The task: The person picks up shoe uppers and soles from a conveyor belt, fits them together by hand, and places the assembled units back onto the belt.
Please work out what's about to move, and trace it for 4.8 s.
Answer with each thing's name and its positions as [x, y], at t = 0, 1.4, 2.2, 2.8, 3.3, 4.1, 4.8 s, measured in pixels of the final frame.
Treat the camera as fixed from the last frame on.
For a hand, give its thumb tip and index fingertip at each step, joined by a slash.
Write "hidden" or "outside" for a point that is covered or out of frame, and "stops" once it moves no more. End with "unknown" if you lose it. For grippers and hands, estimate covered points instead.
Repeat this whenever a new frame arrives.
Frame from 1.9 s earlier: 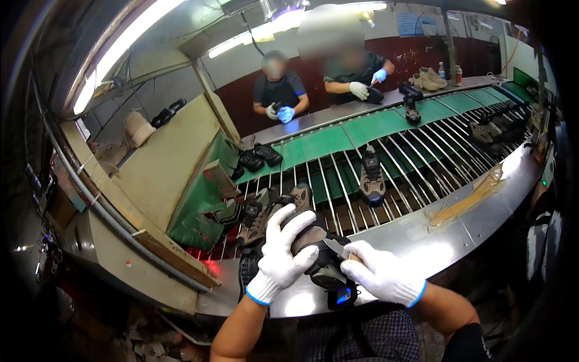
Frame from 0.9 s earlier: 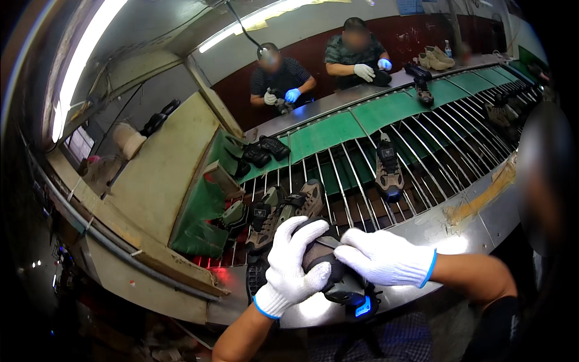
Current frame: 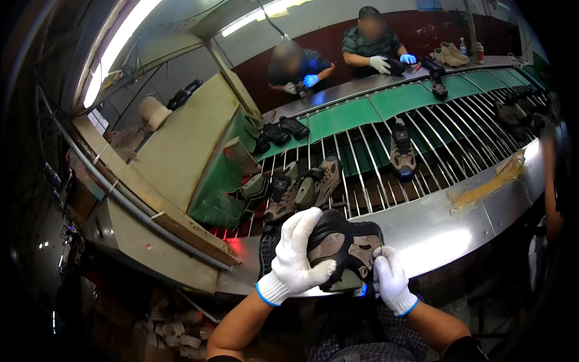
brown hiking shoe with black sole: [342, 251] [371, 246] [360, 254] [358, 248] [359, 249] [354, 225] [380, 210]
wooden-handled knife: [381, 249] [366, 255] [320, 283] [321, 283] [428, 231] [432, 233] [436, 234]
left hand: [336, 265]/[315, 213] [360, 269]/[347, 234] [346, 284]/[302, 258] [344, 278]/[306, 258] [336, 277]/[303, 246] [343, 239]/[312, 210] [379, 233]/[353, 197]
right hand: [378, 260]/[375, 255] [370, 266]/[378, 257] [342, 289]/[334, 277] [336, 290]/[328, 272] [431, 233]/[431, 212] [355, 184]/[347, 176] [369, 262]/[407, 218]

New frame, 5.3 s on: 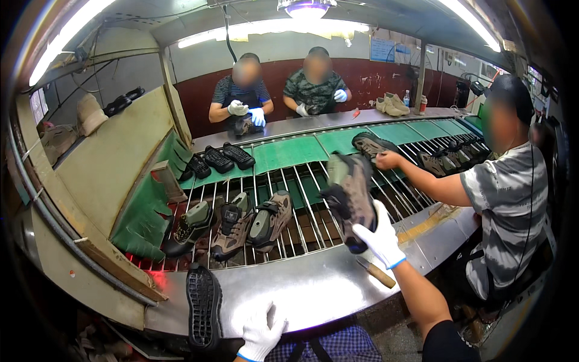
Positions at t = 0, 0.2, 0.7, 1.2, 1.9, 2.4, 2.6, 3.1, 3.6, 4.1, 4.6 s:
brown hiking shoe with black sole: [351, 201] [335, 201] stops
black rubber sole: [204, 306] [204, 306] [204, 306] [204, 306] [204, 306] [204, 306] [204, 306] [232, 313] [311, 352] [327, 343] [313, 347]
brown hiking shoe upper on a last: [352, 186] [352, 186] [365, 180] [383, 170] [324, 327] [341, 300] [353, 330] [356, 335] [366, 352] [355, 361] outside
left hand: [284, 319]/[270, 304] [277, 314]/[266, 301] [290, 303]/[278, 298] [299, 292]/[287, 287] [336, 339]/[304, 315] [345, 322]/[328, 301] [281, 297]/[271, 273] [236, 271]/[236, 265] [319, 333]/[318, 327] [344, 308]/[342, 317] [341, 319]/[339, 325]
right hand: [352, 231]/[375, 203] [352, 193]/[367, 175] unknown

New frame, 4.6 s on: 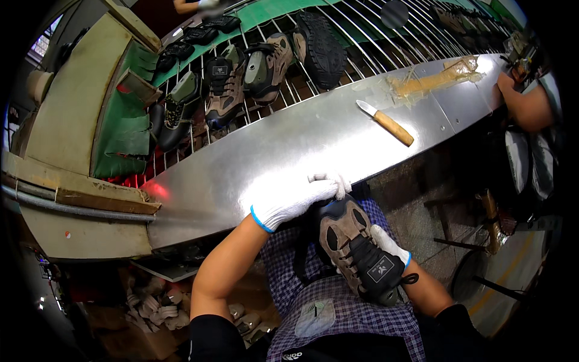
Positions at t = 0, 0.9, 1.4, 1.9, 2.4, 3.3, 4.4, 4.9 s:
black rubber sole: [312, 231] [312, 234] [321, 212] [314, 225] [329, 230] [369, 213] [333, 191] [308, 225]
brown hiking shoe upper on a last: [358, 250] [355, 257] [342, 260] [333, 269] [361, 255] [378, 257] [352, 239] [299, 269]
left hand: [338, 190]/[338, 199] [335, 199]/[333, 204] [294, 206]/[298, 186] [278, 238]/[282, 229] [306, 226]/[330, 197] [343, 224]/[363, 189] [338, 240]/[297, 170] [275, 243]/[281, 200]
right hand: [368, 227]/[341, 236] [364, 232]/[340, 244] [352, 247]/[331, 244] [342, 262]/[328, 257] [375, 234]/[347, 245] [394, 238]/[360, 249] [374, 218]/[347, 226] [337, 257]/[324, 230]

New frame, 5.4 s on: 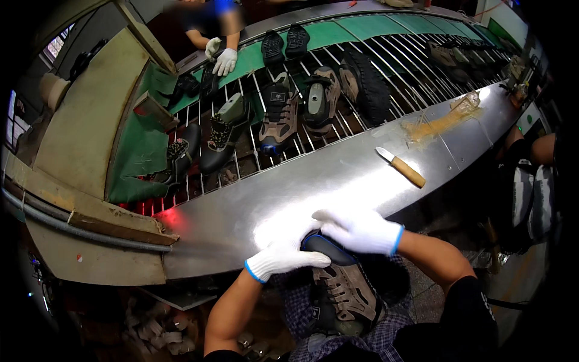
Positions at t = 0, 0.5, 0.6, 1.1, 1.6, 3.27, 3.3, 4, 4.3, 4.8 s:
black rubber sole: [346, 253] [357, 265] [356, 267] [352, 258] [341, 254] [387, 272] [387, 273] [377, 301] [377, 291] [378, 286]
brown hiking shoe upper on a last: [346, 288] [344, 293] [342, 294] [347, 294] [354, 297] [335, 281] [332, 281] [360, 268] [360, 263] [364, 262]
left hand: [328, 262]/[330, 225] [337, 228]/[331, 235] [335, 226]/[329, 237] [329, 221]/[329, 230] [299, 222]/[318, 219] [339, 290]/[327, 254] [332, 289]/[320, 255] [374, 314]/[357, 297] [377, 302]/[353, 292] [379, 299]/[351, 291]
right hand: [327, 229]/[317, 212] [357, 247]/[347, 226] [352, 249]/[341, 228] [365, 283]/[354, 254] [334, 282]/[325, 233] [401, 262]/[390, 252] [409, 260]/[400, 258] [377, 324]/[384, 283] [377, 314]/[386, 269] [384, 312]/[390, 262]

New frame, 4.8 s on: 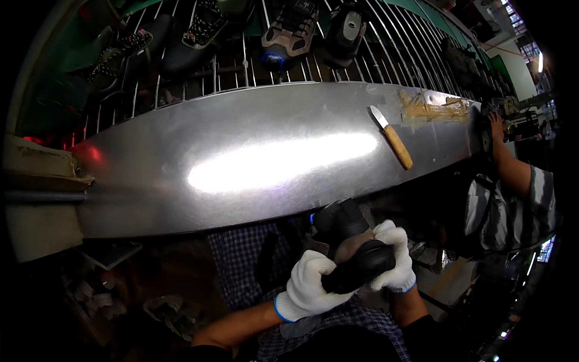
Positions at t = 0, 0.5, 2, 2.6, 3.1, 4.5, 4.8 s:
wooden-handled knife: [392, 138] [392, 138] [392, 138] [392, 138] hidden [367, 164] [328, 172]
black rubber sole: [360, 266] [360, 262] outside [322, 163] [274, 142] [297, 148] [269, 151]
brown hiking shoe upper on a last: [346, 235] [351, 235] [320, 357] [298, 203] [269, 183] [299, 189] [279, 196]
left hand: [358, 280]/[332, 270] [359, 277]/[323, 250] [219, 340]/[256, 318] [328, 255]/[361, 225] [343, 235]/[344, 201] [276, 195]/[277, 140] [253, 205]/[242, 118]
right hand: [365, 296]/[376, 240] [373, 289]/[374, 232] outside/[425, 269] [381, 169]/[378, 140] [367, 137]/[368, 112] [361, 190]/[356, 144] [341, 193]/[310, 149]

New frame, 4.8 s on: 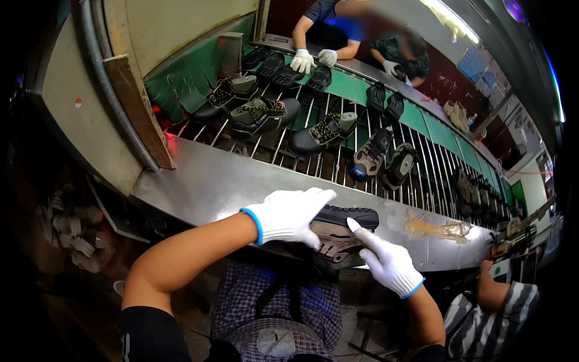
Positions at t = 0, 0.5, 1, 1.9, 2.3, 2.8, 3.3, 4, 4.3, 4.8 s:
wooden-handled knife: [363, 236] [351, 245] [359, 270] [337, 224] [232, 305] [268, 251] hidden hidden hidden [371, 238]
black rubber sole: [337, 216] [338, 218] [337, 224] [311, 172] [253, 198] [287, 193] [305, 182] [306, 188] [306, 190] [310, 199]
brown hiking shoe upper on a last: [331, 243] [324, 242] [325, 248] [296, 197] [252, 232] [290, 215] [301, 205] [296, 210] [292, 217] [294, 221]
left hand: [316, 242]/[328, 195] [312, 244]/[322, 206] [304, 254]/[318, 213] [286, 157]/[281, 133] [212, 201]/[207, 176] [249, 214]/[242, 191] [298, 214]/[291, 175] [281, 216]/[288, 179] [288, 228]/[292, 180] [292, 223]/[301, 186]
right hand: [364, 254]/[358, 222] [354, 261]/[352, 234] [349, 266]/[346, 270] [317, 231]/[342, 205] [241, 291]/[236, 264] [264, 260]/[270, 245] [293, 221]/[307, 219] [285, 231]/[297, 226] [316, 212]/[327, 207] [364, 239]/[377, 238]

